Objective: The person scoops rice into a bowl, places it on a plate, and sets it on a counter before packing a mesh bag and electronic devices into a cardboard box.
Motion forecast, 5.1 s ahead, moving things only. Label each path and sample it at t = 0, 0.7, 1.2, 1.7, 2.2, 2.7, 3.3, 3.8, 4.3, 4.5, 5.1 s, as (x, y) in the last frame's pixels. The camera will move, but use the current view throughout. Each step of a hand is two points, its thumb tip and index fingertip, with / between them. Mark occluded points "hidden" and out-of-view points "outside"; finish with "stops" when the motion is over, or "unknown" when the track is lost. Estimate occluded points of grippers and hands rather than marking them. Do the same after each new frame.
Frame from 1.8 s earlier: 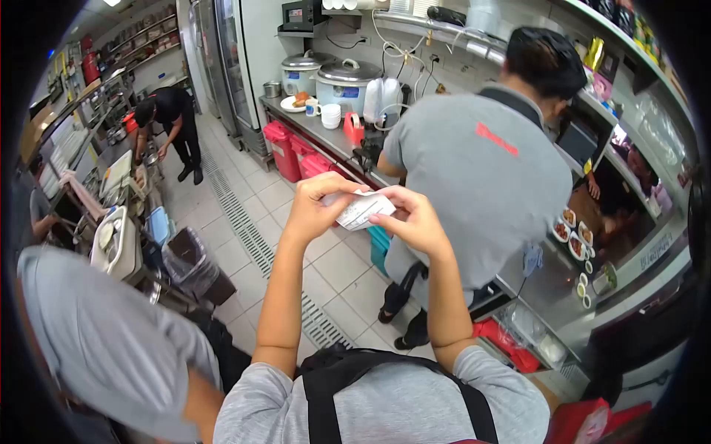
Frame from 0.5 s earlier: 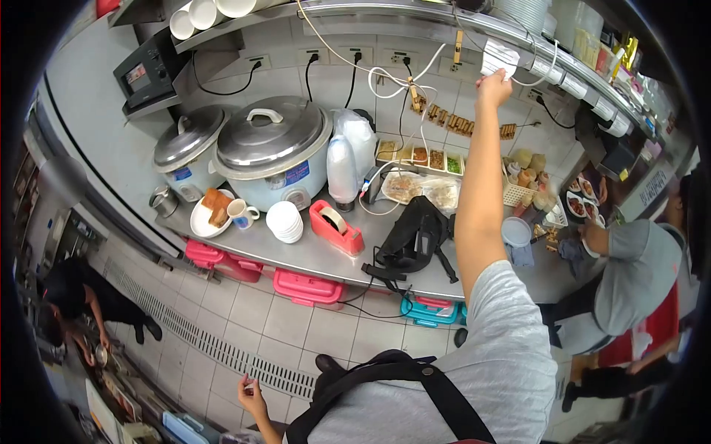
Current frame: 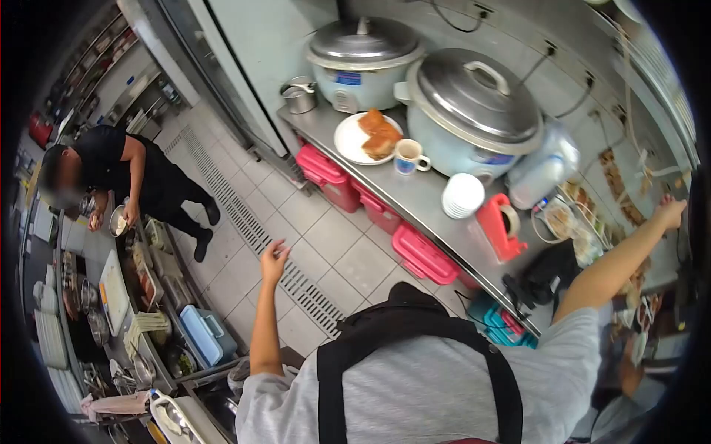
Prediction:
large steel rice cooker lid: (480, 95) (471, 94) (387, 53) (386, 46) stops
white plastic rice paddle: hidden (303, 86) (303, 86) (303, 81) (302, 75) (299, 92) (298, 80) (289, 65) (426, 66) (508, 103) (464, 120)
small metal rice bowl: hidden (291, 86) (297, 92) (297, 94) (294, 86) (293, 76) (285, 68) (286, 72) (363, 86) (397, 83) (424, 70)
left hand: (289, 250)/(284, 241) (291, 110)/(292, 109) (296, 96)/(294, 89) (294, 88)/(295, 89) (289, 87)/(290, 83) (290, 86)/(292, 75) (286, 80)/(280, 71) (283, 78)/(290, 80) (345, 75)/(373, 90) (376, 72)/(409, 88) (410, 65)/(419, 63)
right hand: (679, 200)/(670, 198) (483, 68)/(494, 69) (395, 24)/(408, 21) (295, 73)/(300, 72) (302, 87)/(309, 84) (294, 94)/(299, 98) (295, 93)/(302, 93) (296, 74)/(305, 73) (433, 87)/(439, 85) (518, 114)/(519, 115) (472, 125)/(483, 133)

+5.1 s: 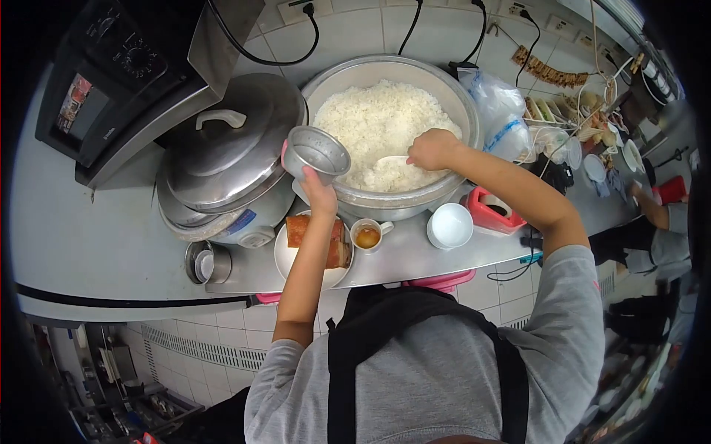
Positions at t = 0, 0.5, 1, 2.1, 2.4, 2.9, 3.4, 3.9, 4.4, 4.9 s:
white plastic rice paddle: (397, 163) (402, 157) (374, 99) (399, 168) (386, 108) (374, 84) (362, 169) (398, 150) (360, 109) (365, 118)
small metal rice bowl: (315, 155) (325, 150) (329, 134) (318, 141) (370, 146) (334, 124) (316, 126) (317, 126) (347, 119) (343, 113)
left hand: (297, 168)/(297, 145) (311, 134)/(311, 134) (296, 121)/(339, 121) (290, 132)/(317, 126) (342, 121)/(375, 132) (299, 112)/(341, 112) (282, 134)/(312, 113) (285, 130)/(315, 113) (309, 113)/(351, 104) (308, 95)/(344, 98)
right hand: (412, 164)/(425, 160) (413, 145)/(431, 152) (400, 112)/(402, 105) (410, 167)/(429, 168) (403, 112)/(423, 113) (408, 103)/(410, 101) (376, 165)/(392, 162) (415, 149)/(430, 155) (393, 136)/(394, 123) (379, 144)/(382, 128)

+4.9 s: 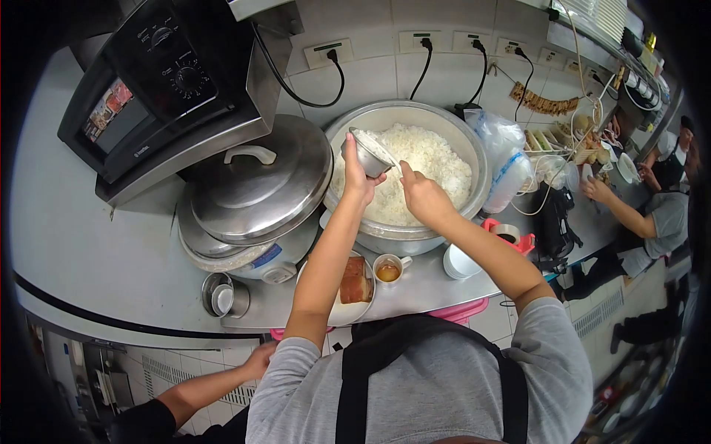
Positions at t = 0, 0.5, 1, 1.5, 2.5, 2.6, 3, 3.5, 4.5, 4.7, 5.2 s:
large steel rice cooker lid: (259, 179) (259, 179) (259, 179) (259, 179) (259, 179) (259, 179) (259, 179) (259, 179) (261, 176) (276, 163) (400, 154)
white plastic rice paddle: (390, 159) (386, 152) (384, 151) (412, 180) (349, 423) outside outside (423, 199) (225, 297) stops
small metal rice bowl: (371, 153) (376, 157) (377, 155) (385, 168) (364, 442) outside hidden outside outside outside (268, 438)
left hand: (341, 136)/(371, 140) (347, 139)/(386, 145) (352, 143)/(378, 146) (383, 157)/(365, 149) outside/(347, 433) outside unknown
right hand: (405, 181)/(406, 167) (411, 167)/(398, 148) (410, 160)/(394, 149) (420, 174)/(403, 171) (374, 435)/outside outside outside (429, 237)/(425, 200) (196, 191)/(194, 165) (238, 152)/(236, 139) (372, 125)/(372, 114)

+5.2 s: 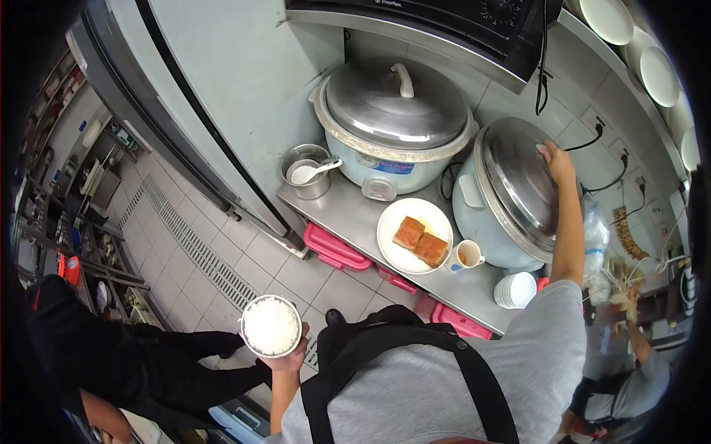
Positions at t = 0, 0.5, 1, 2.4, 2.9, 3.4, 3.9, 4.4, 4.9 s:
small metal rice bowl: (271, 326) (290, 329) (232, 416) outside outside outside outside hidden hidden
left hand: (242, 330)/(274, 302) (253, 336)/(279, 305) (222, 441)/(213, 408) outside outside unknown
right hand: (542, 149)/(545, 142) (518, 157)/(524, 137) (257, 361)/(248, 362) unknown

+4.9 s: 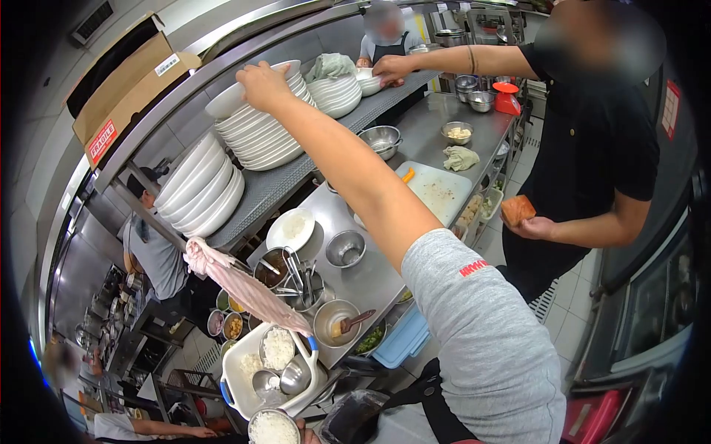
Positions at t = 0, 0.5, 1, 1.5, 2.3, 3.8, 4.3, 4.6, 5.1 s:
small metal rice bowl: (273, 430) (285, 410) (295, 414) (281, 433) (323, 410) (352, 348) (327, 385) (333, 380) (356, 394)
large white plate: (253, 89) (245, 79) (249, 108) (340, 137) (372, 339) (526, 285) (509, 320) (509, 363) (491, 419)
left hand: (252, 437)/(262, 409) (264, 424)/(277, 391) (270, 428)/(285, 393) outside/(271, 414) (307, 410)/(324, 384) (344, 372)/(333, 329) (320, 410)/(307, 371) (317, 400)/(321, 366) (340, 410)/(349, 377)
right hand: (244, 96)/(244, 83) (260, 87)/(260, 72) (303, 115)/(307, 89) (415, 184)/(426, 167) (489, 390)/(501, 395) (579, 295)/(582, 286) (570, 318)/(574, 310) (571, 349)/(576, 341) (542, 399)/(545, 395)

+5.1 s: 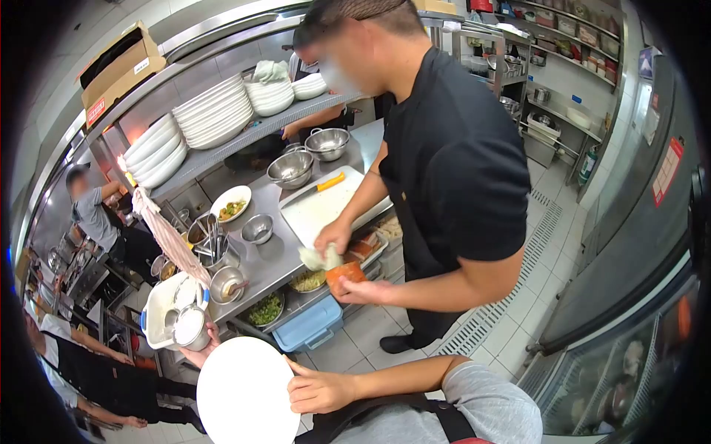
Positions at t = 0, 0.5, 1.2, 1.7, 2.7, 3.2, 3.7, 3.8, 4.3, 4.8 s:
small metal rice bowl: (192, 329) (197, 354) (178, 345) (195, 356) (265, 366) (266, 383) (227, 285) (236, 266) (264, 255) (267, 246)
large white plate: (249, 394) (248, 417) (263, 395) (255, 372) (269, 374) (275, 394) (218, 293) (228, 271) (258, 259) (263, 249)
small steel mixing bowl: (258, 229) (258, 229) (258, 229) (258, 229) (258, 229) (258, 229) (258, 229) (258, 229) (251, 222) (243, 203)
left hand: (176, 333)/(192, 314) (188, 357)/(197, 337) (166, 354)/(174, 330) (162, 361)/(180, 338) (287, 401)/(270, 372) (287, 409)/(269, 389) (153, 259)/(154, 254) (169, 227)/(171, 224) (267, 232)/(266, 224) (269, 231)/(268, 226)
right hand: (300, 411)/(301, 408) (304, 435)/(300, 430) (310, 406)/(295, 394) (297, 384)/(285, 374) (314, 392)/(304, 378) (327, 407)/(312, 398) (249, 326)/(245, 311) (249, 306)/(249, 291) (267, 281)/(272, 276) (269, 269)/(269, 267)

